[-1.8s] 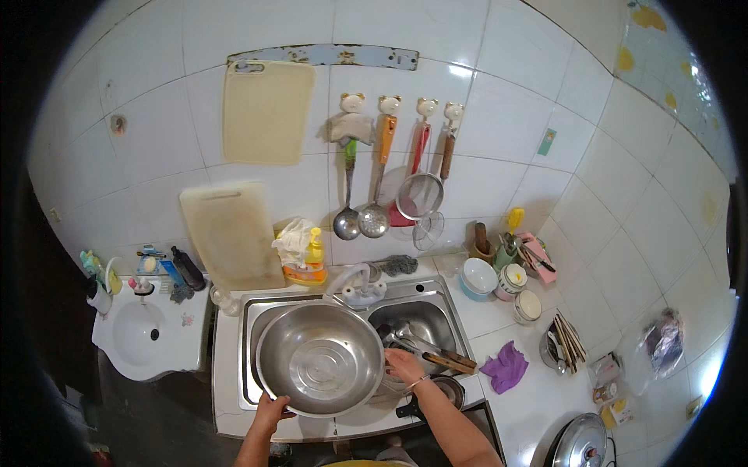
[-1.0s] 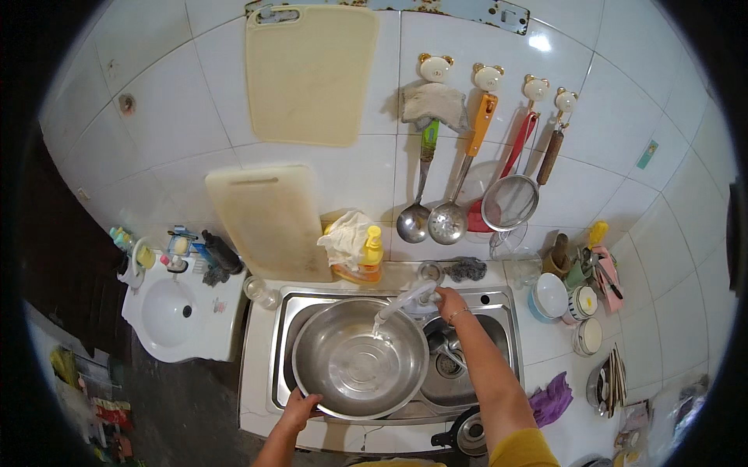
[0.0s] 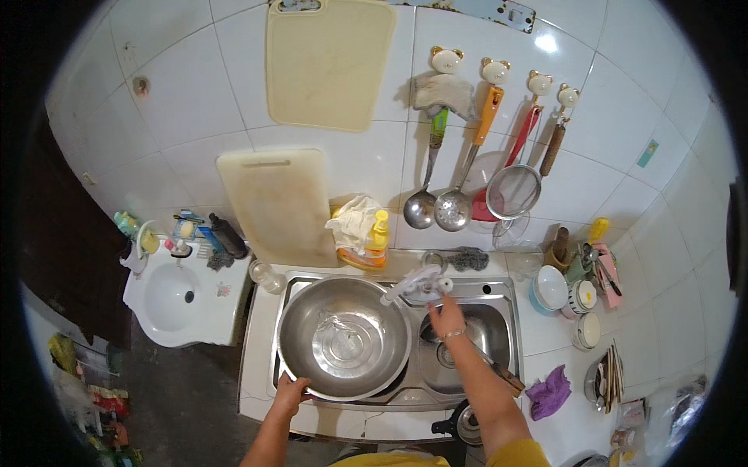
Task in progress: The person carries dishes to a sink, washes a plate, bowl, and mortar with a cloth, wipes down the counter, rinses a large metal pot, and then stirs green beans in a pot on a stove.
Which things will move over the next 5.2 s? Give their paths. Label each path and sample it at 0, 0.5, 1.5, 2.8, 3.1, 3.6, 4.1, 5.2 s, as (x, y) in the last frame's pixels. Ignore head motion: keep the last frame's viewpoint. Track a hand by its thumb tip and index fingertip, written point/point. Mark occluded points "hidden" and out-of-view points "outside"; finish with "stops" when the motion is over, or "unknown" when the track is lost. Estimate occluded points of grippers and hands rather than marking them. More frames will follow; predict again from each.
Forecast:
large steel basin: (344, 339) (346, 351) (310, 341) (340, 352) (341, 351) (299, 335) (319, 332) (318, 339)
grey dishcloth: (443, 95) (443, 95) (443, 95) (338, 350) (324, 310) (344, 304) (337, 307) (389, 303)
left hand: (310, 380)/(304, 369) (312, 389)/(314, 388) (289, 390)/(295, 387) (309, 398)/(302, 385) (309, 399)/(301, 386) (278, 382)/(269, 366) (292, 383)/(288, 372) (284, 373)/(250, 350)
right hand: (431, 307)/(440, 298) (406, 343)/(407, 345) (470, 130)/(457, 135) (345, 346)/(342, 339) (330, 319)/(326, 309) (337, 310)/(337, 300) (347, 317)/(341, 309) (381, 312)/(375, 302)

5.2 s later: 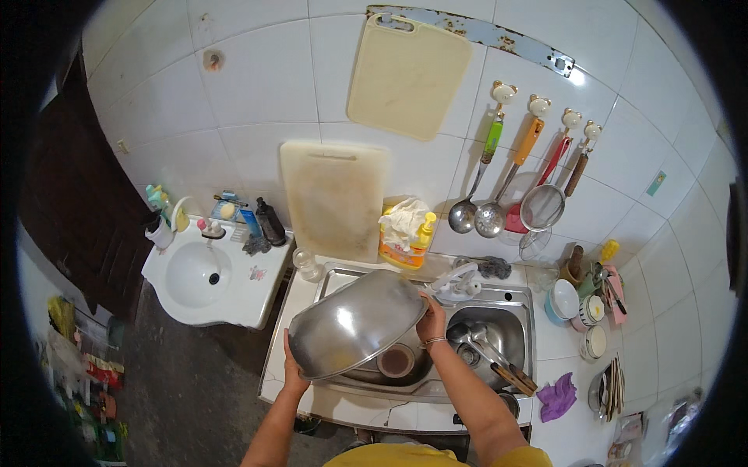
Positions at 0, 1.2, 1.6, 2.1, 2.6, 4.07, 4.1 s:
large steel basin: (356, 325) (379, 330) (394, 328) (390, 335) (401, 340) stops
grey dishcloth: (422, 299) (397, 341) (399, 336) (413, 360) (374, 301) (375, 347) (376, 342)
left hand: (316, 357)/(285, 332) (351, 369)/(347, 368) (364, 367)/(356, 363) (361, 374)/(351, 362) (367, 383)/(360, 381) (361, 376)/(361, 377) (360, 376)/(360, 377)
right hand: (418, 304)/(414, 294) (437, 286)/(439, 286) (408, 345)/(404, 335) (420, 369)/(418, 365) (364, 309)/(370, 299) (371, 353)/(370, 345) (370, 349)/(368, 340)

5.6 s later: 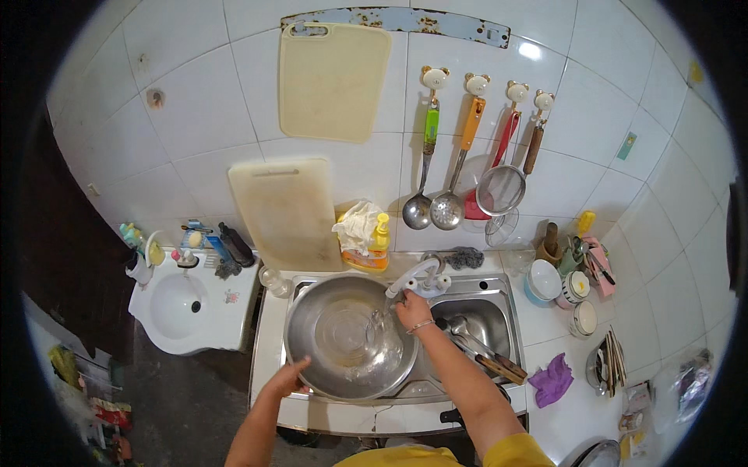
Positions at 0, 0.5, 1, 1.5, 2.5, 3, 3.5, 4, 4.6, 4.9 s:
large steel basin: (351, 337) (336, 335) (338, 337) (337, 334) (336, 336) (352, 344) (348, 330) (347, 331) (352, 326) (359, 320)
grey dishcloth: (395, 304) (389, 326) (360, 343) (360, 343) (391, 319) (403, 318) (400, 324) (392, 328) (397, 323) (416, 326)
left hand: (305, 361)/(309, 371) (323, 385)/(323, 384) (326, 384)/(327, 385) (328, 386)/(326, 384) (322, 384)/(327, 385) (328, 387)/(334, 394) (314, 362)/(325, 367) (323, 359)/(331, 357) (350, 358)/(361, 358) (340, 350)/(349, 351)
right hand: (398, 304)/(404, 295) (389, 334)/(397, 323) (409, 296)/(408, 287) (378, 341)/(372, 333) (390, 338)/(393, 323) (402, 326)/(410, 318) (396, 333)/(405, 310) (396, 348)/(400, 321) (413, 346)/(405, 316) (423, 347)/(423, 318)

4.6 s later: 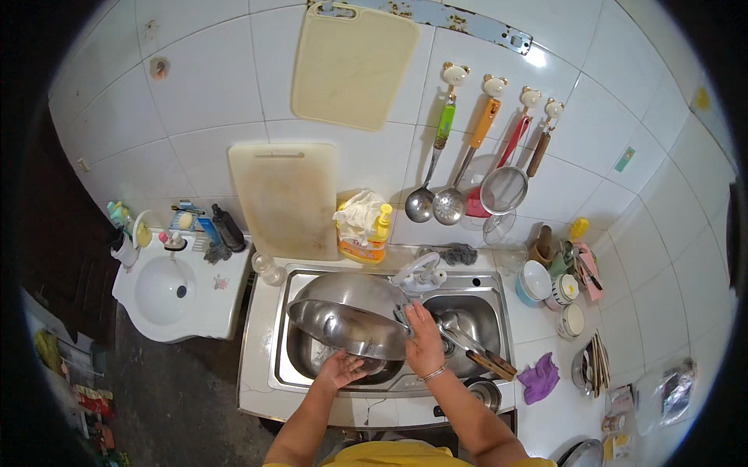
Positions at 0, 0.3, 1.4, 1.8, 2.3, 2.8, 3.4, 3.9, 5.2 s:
large steel basin: (351, 316) (360, 311) (373, 298) (377, 303) (349, 306) (288, 320) (244, 326) (238, 312) (238, 312)
grey dishcloth: (403, 315) (422, 318) (468, 325) (445, 317) (381, 341) (403, 336) (410, 333) (403, 313) (392, 272)
left hand: (344, 349)/(354, 350) (335, 341)/(344, 342) (318, 317)/(322, 312) (322, 334)/(319, 322) (316, 357)/(317, 350) (285, 375)/(294, 373) (259, 366)/(271, 364) (257, 373)/(280, 374) (359, 283)/(358, 278)
right hand: (414, 339)/(410, 309) (425, 341)/(428, 312) (462, 331)/(473, 309) (431, 315)/(433, 309) (369, 336)/(371, 347) (403, 336)/(408, 331) (402, 331)/(407, 325) (390, 307)/(394, 323) (421, 277)/(422, 269)

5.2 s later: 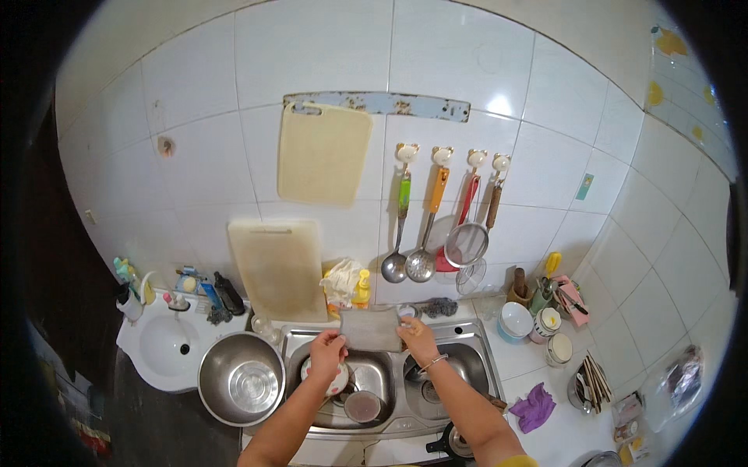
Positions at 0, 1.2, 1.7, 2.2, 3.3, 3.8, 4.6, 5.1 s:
grey dishcloth: (370, 328) (402, 175) (404, 187) stops
purple cloth: (533, 409) (533, 409) (533, 409) (533, 409) (539, 429) (548, 416) outside (585, 436)
left hand: (342, 338)/(341, 335) (378, 166)/(374, 165) (378, 213)/(377, 207) (346, 353)/(347, 343) (504, 422)/(511, 410) (498, 410)/(504, 397) (505, 448)/(518, 437) (529, 434)/(537, 422)
right hand: (396, 330)/(397, 323) (429, 182)/(425, 173) (423, 226)/(423, 215) (399, 388)/(398, 360) (529, 452)/(541, 442) (523, 429)/(538, 419) outside (567, 439)/(583, 435)

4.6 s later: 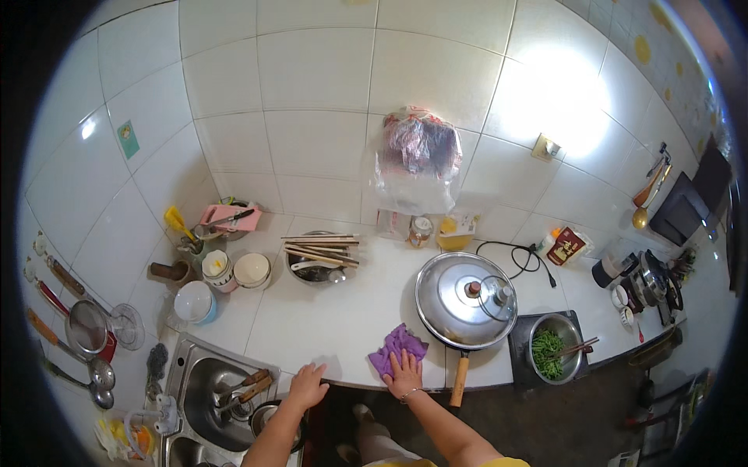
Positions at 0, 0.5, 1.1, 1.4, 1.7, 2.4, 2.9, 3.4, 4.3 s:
purple cloth: (397, 351) (387, 269) (384, 249) (378, 267) (375, 288) (369, 288) (354, 277) (353, 264) (348, 231)
steel bowl with chopsticks and spoons: (318, 258) (318, 258) (317, 258) (316, 265) (312, 297) (301, 338) (299, 338) (307, 328) (307, 328)
left hand: (327, 386)/(322, 366) (326, 352)/(319, 335) (300, 289)/(296, 292) (302, 294)/(300, 297) (294, 324)/(291, 327) (282, 366)/(278, 369) (267, 358)/(262, 357) (283, 312)/(276, 297) (360, 265)/(363, 252)
right hand: (386, 376)/(395, 353) (373, 302)/(384, 281) (377, 284)/(384, 262) (372, 309)/(378, 283) (371, 329)/(376, 303) (368, 325)/(372, 300) (357, 314)/(360, 292) (352, 299)/(359, 278) (370, 328)/(383, 308)

